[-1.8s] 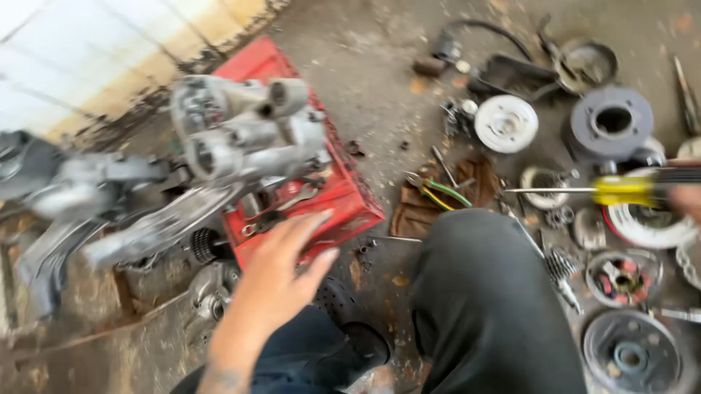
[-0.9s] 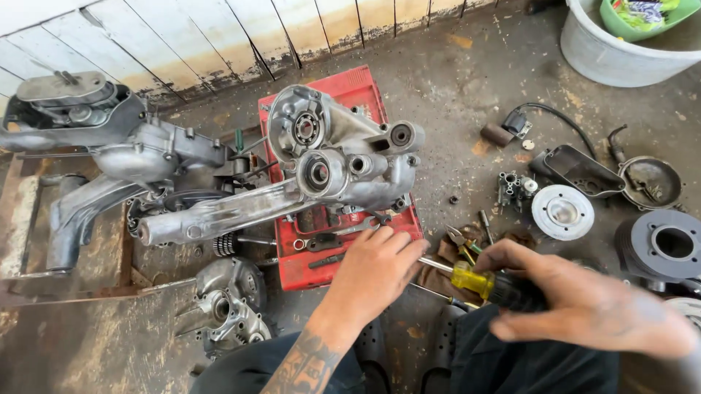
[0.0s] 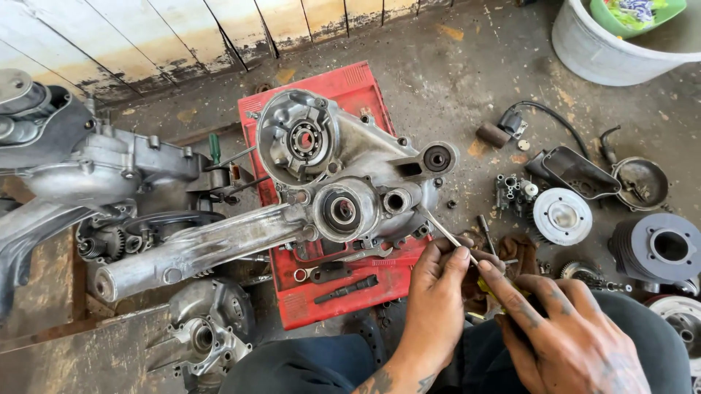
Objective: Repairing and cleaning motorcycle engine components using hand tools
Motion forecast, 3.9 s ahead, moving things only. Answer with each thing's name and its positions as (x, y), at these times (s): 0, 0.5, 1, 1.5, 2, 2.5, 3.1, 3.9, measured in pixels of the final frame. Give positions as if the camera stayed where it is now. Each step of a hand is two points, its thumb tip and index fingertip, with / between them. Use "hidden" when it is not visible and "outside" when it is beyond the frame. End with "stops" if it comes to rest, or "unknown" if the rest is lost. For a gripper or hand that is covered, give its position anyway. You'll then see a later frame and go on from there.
yellow and black flathead screwdriver: (480, 271) (513, 271) (493, 260) (496, 256) (507, 264) (529, 234) (531, 199) (528, 224)
silver engine crankcase with long arm: (334, 199) (334, 199) (383, 168) (389, 166) (390, 168) (383, 169) (373, 173) (365, 169)
left hand: (462, 253)/(475, 250) (416, 222)/(410, 194) (415, 216)/(403, 158) (414, 215)/(405, 157) (414, 213)/(407, 155) (411, 213)/(406, 153) (414, 216)/(397, 153) (410, 216)/(388, 152)
right hand: (511, 321)/(483, 262) (528, 320)/(497, 257) (520, 307)/(491, 234) (516, 299)/(490, 232) (522, 297)/(498, 230) (522, 252)/(523, 200) (534, 207)/(514, 177) (528, 239)/(517, 192)

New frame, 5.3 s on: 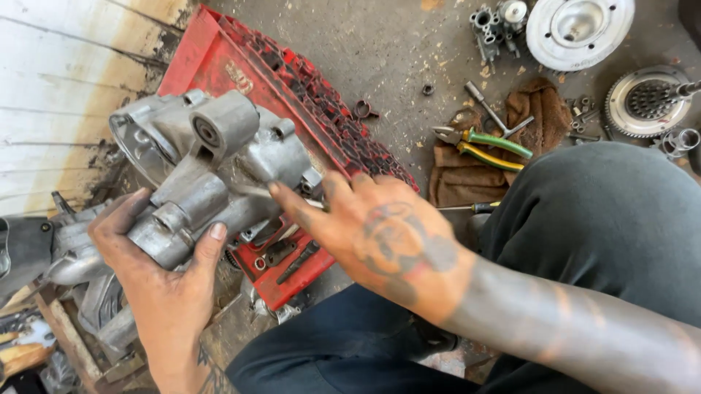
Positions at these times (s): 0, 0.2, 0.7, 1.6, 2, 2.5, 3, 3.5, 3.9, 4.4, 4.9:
yellow and black flathead screwdriver: (320, 207) (325, 217) (313, 219) (313, 213) (308, 218) (308, 238) (298, 246) (303, 238) (315, 240) (289, 241) (324, 218)
silver engine crankcase with long arm: (199, 192) (193, 188) (190, 194) (194, 194) (188, 198) (188, 193) (191, 194) (188, 191) (191, 191) (185, 190) (194, 188)
right hand: (335, 224)/(280, 181) (337, 235)/(283, 189) (329, 239)/(279, 181) (328, 234)/(281, 181) (322, 236)/(272, 183) (317, 257)/(266, 189) (298, 264)/(264, 190) (301, 254)/(263, 189) (326, 258)/(267, 195) (285, 256)/(259, 193) (342, 240)/(275, 198)

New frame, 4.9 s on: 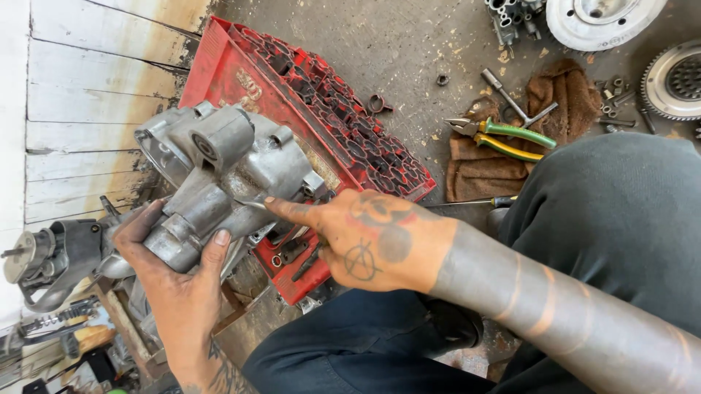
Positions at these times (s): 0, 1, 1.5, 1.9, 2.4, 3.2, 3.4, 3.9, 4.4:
yellow and black flathead screwdriver: (318, 224) (311, 237) (301, 240) (293, 240) (298, 248) (291, 246) (294, 251) (291, 249) (293, 239)
silver engine crankcase with long arm: (205, 200) (213, 196) (204, 202) (201, 211) (192, 217) (194, 214) (195, 214) (191, 217) (188, 219)
left hand: (225, 236)/(156, 207) (228, 236)/(159, 208) (221, 238)/(153, 209) (219, 245)/(151, 219) (212, 251)/(143, 224) (211, 248)/(142, 220) (213, 251)/(144, 223) (212, 253)/(142, 226) (208, 256)/(139, 227)
right hand: (334, 245)/(273, 207) (313, 272)/(277, 204) (312, 266)/(262, 202) (298, 263)/(257, 205) (301, 270)/(256, 217) (289, 265)/(251, 210) (293, 272)/(252, 216) (302, 272)/(249, 217) (305, 254)/(245, 213)

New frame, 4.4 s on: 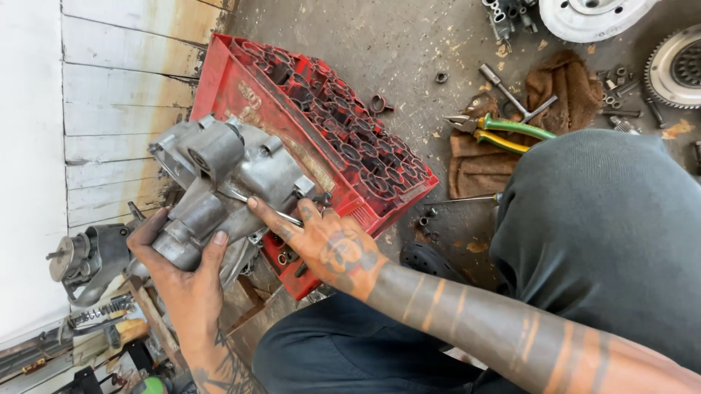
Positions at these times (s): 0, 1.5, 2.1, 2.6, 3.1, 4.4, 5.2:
yellow and black flathead screwdriver: (298, 222) (300, 227) (293, 227) (296, 231) (296, 222) (315, 218) (315, 218)
silver engine crankcase with long arm: (204, 206) (209, 200) (206, 199) (209, 200) (214, 194) (235, 190) (234, 191)
left hand: (222, 238)/(162, 213) (226, 231)/(168, 207) (222, 231)/(164, 207) (223, 231)/(165, 206) (225, 224)/(164, 201) (250, 228)/(191, 207) (246, 227)/(188, 206)
right hand: (311, 236)/(253, 199) (308, 246)/(260, 201) (294, 256)/(253, 198) (293, 264)/(252, 194) (304, 244)/(255, 188) (324, 234)/(276, 185) (327, 232)/(274, 183)

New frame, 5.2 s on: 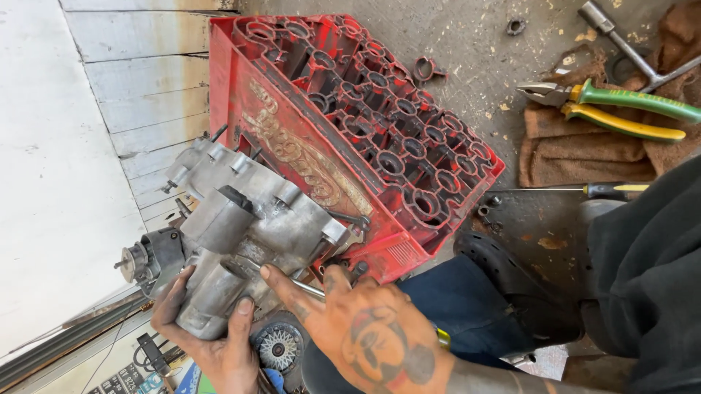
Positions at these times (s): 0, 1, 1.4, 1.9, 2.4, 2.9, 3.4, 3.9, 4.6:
yellow and black flathead screwdriver: (322, 294) (347, 284) (330, 288) (321, 301) (309, 320) (314, 316) (310, 317) (294, 331) (313, 299)
silver engine crankcase with long arm: (230, 257) (227, 269) (211, 279) (167, 294) (174, 280) (178, 277) (181, 273) stops
left hand: (245, 300)/(177, 286) (243, 311)/(175, 294) (234, 325)/(165, 305) (212, 321)/(149, 293) (220, 312)/(161, 281) (224, 310)/(167, 278) (228, 304)/(166, 277) (223, 304)/(162, 275) (222, 302)/(155, 277)
right hand: (337, 307)/(270, 256) (357, 314)/(290, 268) (334, 309)/(287, 271) (322, 311)/(260, 270) (310, 327)/(249, 279) (309, 321)/(256, 270) (305, 322)/(253, 271) (292, 340)/(247, 290) (314, 315)/(254, 269)

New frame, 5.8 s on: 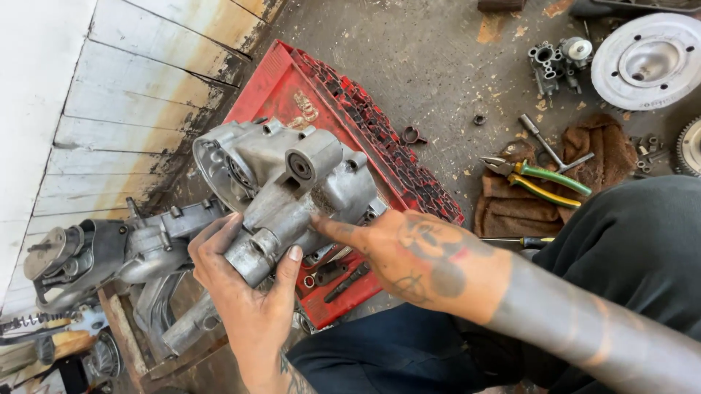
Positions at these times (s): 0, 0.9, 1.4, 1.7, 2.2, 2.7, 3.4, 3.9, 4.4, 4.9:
yellow and black flathead screwdriver: (378, 241) (360, 240) (358, 250) (361, 250) (450, 200) (416, 166) (416, 160) (426, 187) (419, 180) (416, 171)
silver engine crankcase with long arm: (268, 217) (275, 221) (281, 221) (283, 220) (261, 230) (250, 234) (259, 235) stops
left hand: (301, 252)/(240, 220) (300, 259)/(238, 228) (295, 259)/(236, 229) (302, 259)/(241, 228) (299, 262)/(241, 228) (301, 258)/(246, 226) (316, 259)/(260, 231) stops
right hand: (382, 258)/(321, 217) (356, 261)/(318, 209) (349, 264)/(330, 219) (356, 265)/(336, 223) (413, 216)/(374, 199) (377, 203)/(354, 187) (373, 207)/(361, 203) (377, 219)/(359, 207) (364, 219)/(356, 204) (363, 209)/(355, 194)

